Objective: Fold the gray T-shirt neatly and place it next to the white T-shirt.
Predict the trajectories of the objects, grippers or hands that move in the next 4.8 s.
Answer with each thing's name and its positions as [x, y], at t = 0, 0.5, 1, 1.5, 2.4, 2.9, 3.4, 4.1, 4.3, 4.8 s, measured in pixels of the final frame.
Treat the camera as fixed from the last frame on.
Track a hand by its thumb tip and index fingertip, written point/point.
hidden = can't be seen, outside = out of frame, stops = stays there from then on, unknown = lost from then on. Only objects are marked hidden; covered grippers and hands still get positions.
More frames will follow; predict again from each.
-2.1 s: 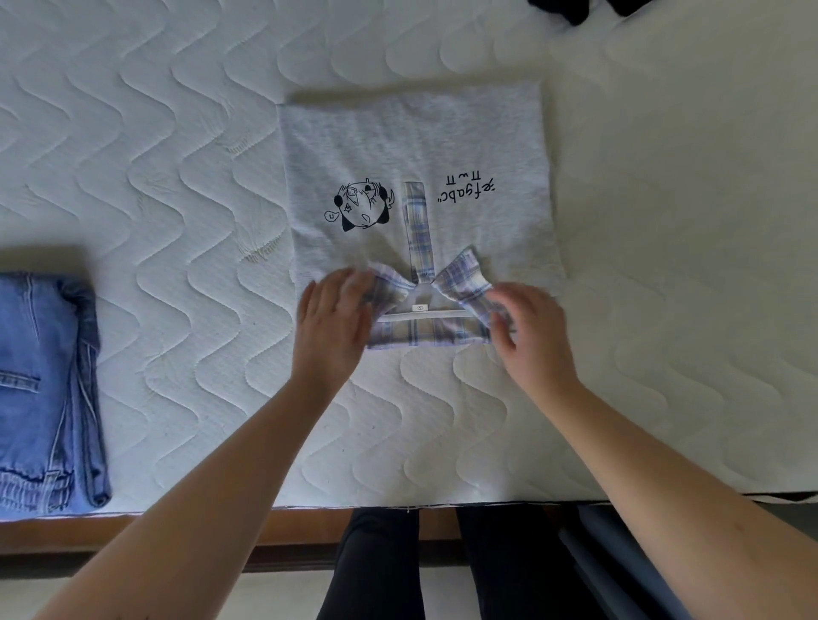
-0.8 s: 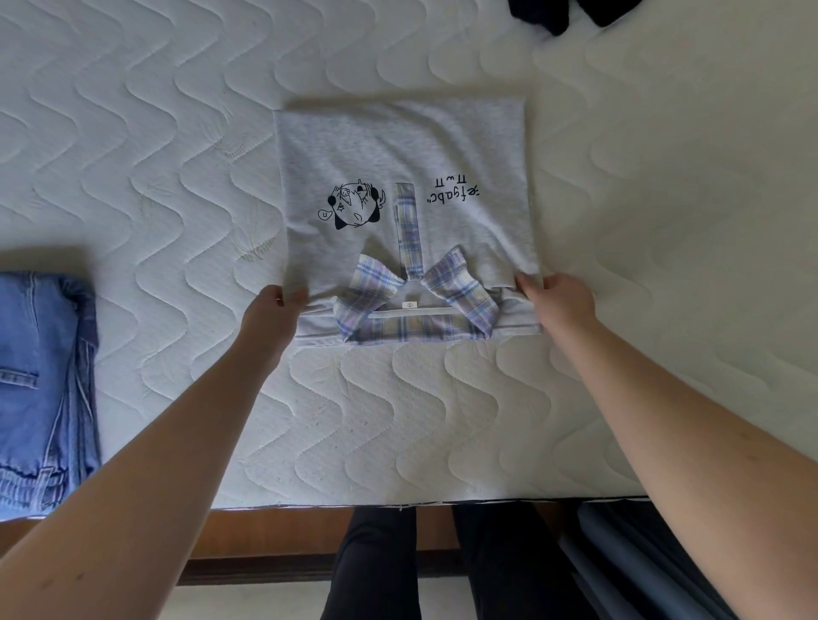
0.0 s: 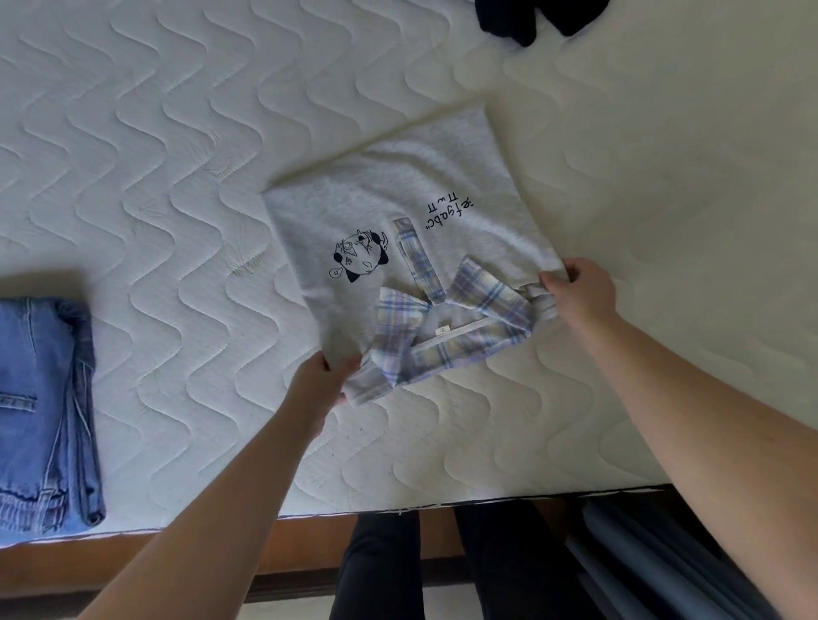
gray T-shirt with plaid collar: [412, 251] [478, 289] [516, 302] [536, 312] [527, 309] [568, 312] [594, 319] hidden hidden hidden
left hand: [361, 360]/[355, 358] [507, 416]/[495, 412] [584, 446]/[563, 472] [607, 294]/[608, 292] [622, 234]/[605, 227] [602, 214]/[580, 218] [415, 216]/[428, 230] unknown
right hand: [543, 274]/[547, 274] [627, 244]/[636, 235] [654, 301]/[671, 288] [604, 397]/[600, 418] [556, 427]/[545, 422] [637, 407]/[624, 404] [817, 376]/[793, 372] unknown

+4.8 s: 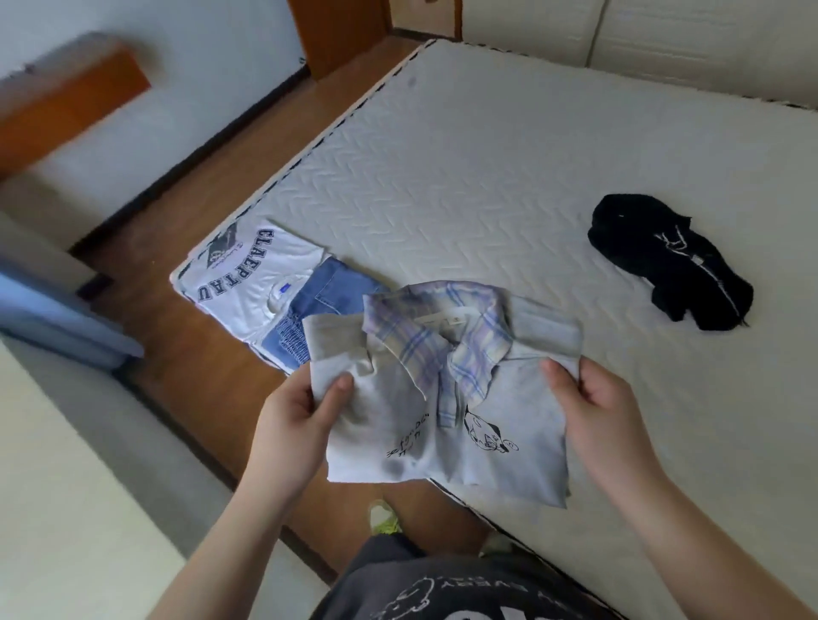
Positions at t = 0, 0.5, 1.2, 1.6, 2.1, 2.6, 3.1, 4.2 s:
gray T-shirt with plaid collar: [446, 396] [201, 436] [18, 394] outside outside outside outside [57, 80]
left hand: [344, 377]/[346, 383] [115, 460]/[118, 454] outside outside outside outside outside [64, 56]/[57, 58]
right hand: [547, 360]/[550, 393] [268, 368]/[259, 380] [60, 324]/[88, 336] [18, 274]/[39, 288] outside outside outside [76, 80]/[70, 91]

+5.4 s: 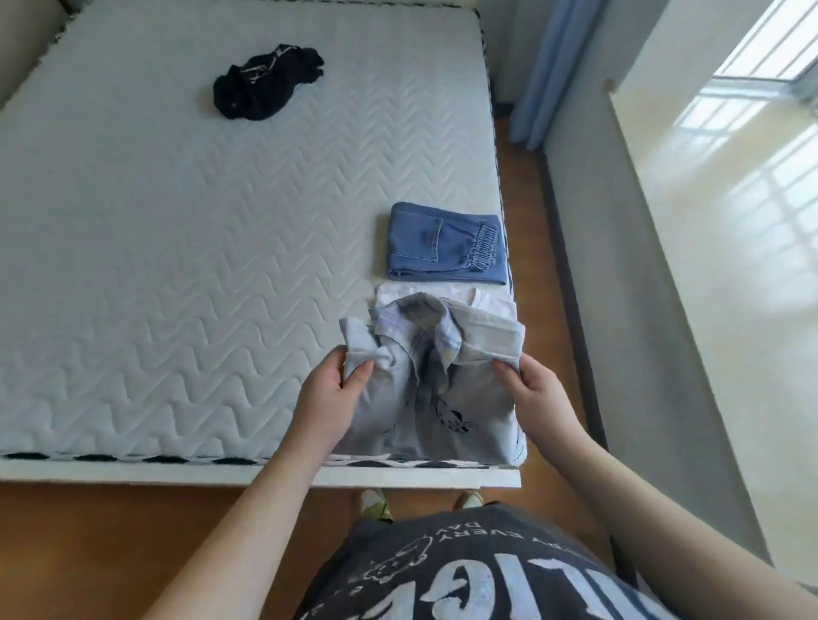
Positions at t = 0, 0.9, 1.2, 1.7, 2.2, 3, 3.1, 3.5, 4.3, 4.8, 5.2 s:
gray T-shirt with plaid collar: [428, 385] [480, 345] [464, 330] [454, 329] [449, 339] [449, 344] stops
left hand: [370, 359]/[372, 353] [401, 337]/[405, 332] [393, 317]/[396, 311] [388, 296]/[388, 297] [398, 316]/[388, 321] [383, 377]/[371, 382] [381, 387]/[368, 387] [376, 398]/[365, 394] [412, 380]/[403, 359] [418, 338]/[411, 320] [391, 312]/[388, 301]
right hand: [498, 362]/[494, 377] [543, 331]/[532, 324] [527, 314]/[518, 310] [512, 298]/[505, 295] [499, 315]/[502, 328] [505, 388]/[516, 398] [505, 399]/[514, 405] [516, 401]/[518, 404] [475, 383]/[488, 362] [466, 330]/[475, 313] [504, 322]/[500, 308]

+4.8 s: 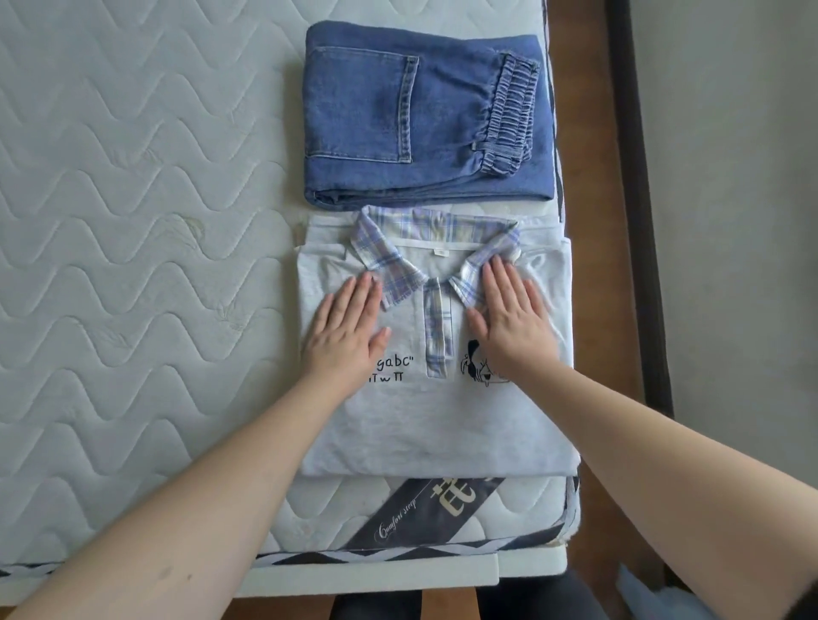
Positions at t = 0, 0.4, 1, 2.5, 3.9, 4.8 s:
left hand: [382, 329]/[369, 289] [326, 280]/[322, 255] [316, 251]/[310, 251] [351, 243]/[349, 232] [336, 409]/[296, 376] [314, 466]/[296, 438]
right hand: [473, 306]/[490, 266] [548, 281]/[541, 253] [542, 255]/[550, 251] [518, 246]/[522, 248] [531, 399]/[573, 372] [553, 459]/[567, 426]

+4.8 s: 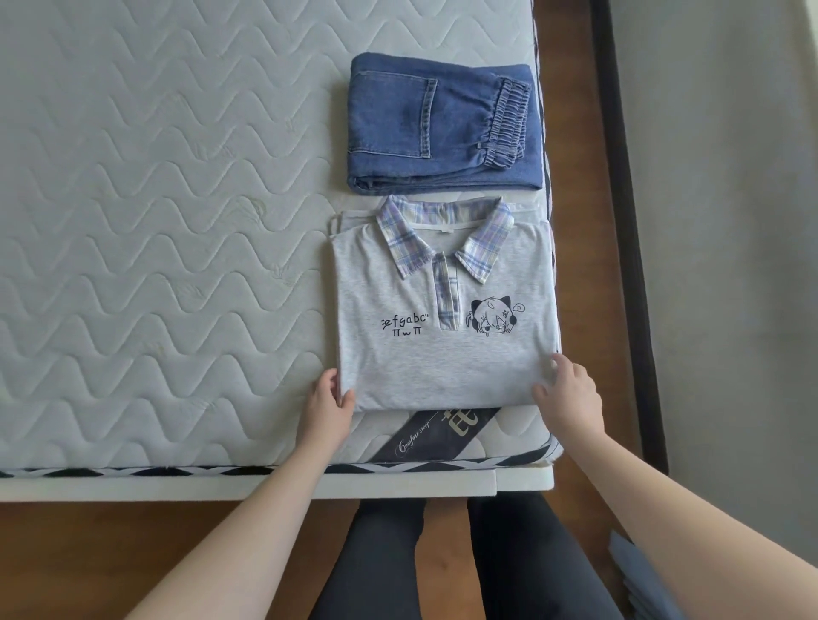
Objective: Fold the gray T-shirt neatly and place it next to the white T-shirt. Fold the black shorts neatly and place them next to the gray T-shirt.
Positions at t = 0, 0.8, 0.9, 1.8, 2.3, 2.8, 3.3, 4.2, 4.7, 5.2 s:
left hand: [349, 390]/[334, 371] [270, 524]/[252, 454] [240, 592]/[223, 482] unknown
right hand: [539, 385]/[551, 363] [450, 504]/[476, 465] [450, 545]/[479, 490] unknown

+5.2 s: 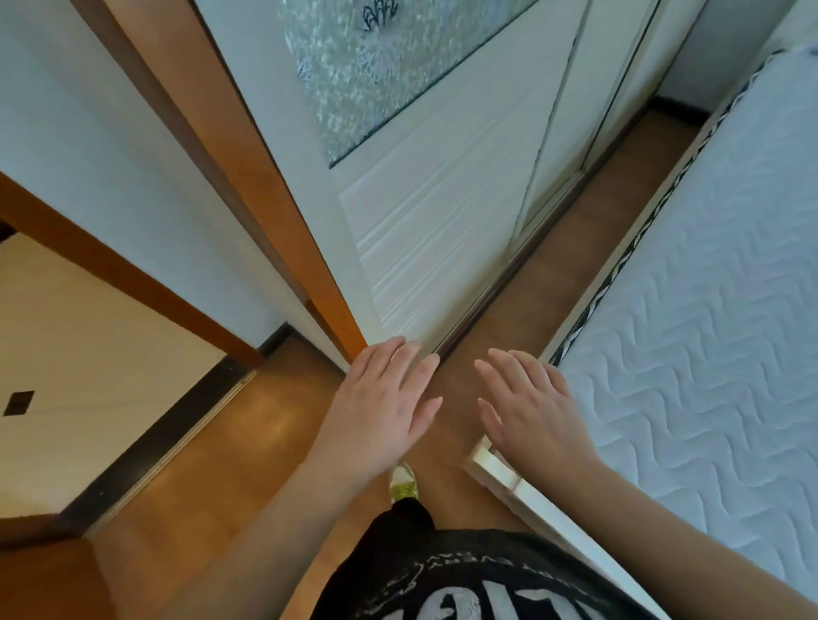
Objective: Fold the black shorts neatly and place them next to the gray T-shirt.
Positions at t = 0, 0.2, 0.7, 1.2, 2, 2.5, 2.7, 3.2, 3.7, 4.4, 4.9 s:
left hand: [436, 392]/[428, 360] [436, 325]/[434, 300] [535, 214]/[531, 201] [660, 120]/[657, 109] outside outside outside outside outside outside outside
right hand: [485, 403]/[489, 366] [483, 339]/[489, 309] [562, 255]/[578, 231] [677, 167]/[692, 153] outside outside outside outside outside outside outside

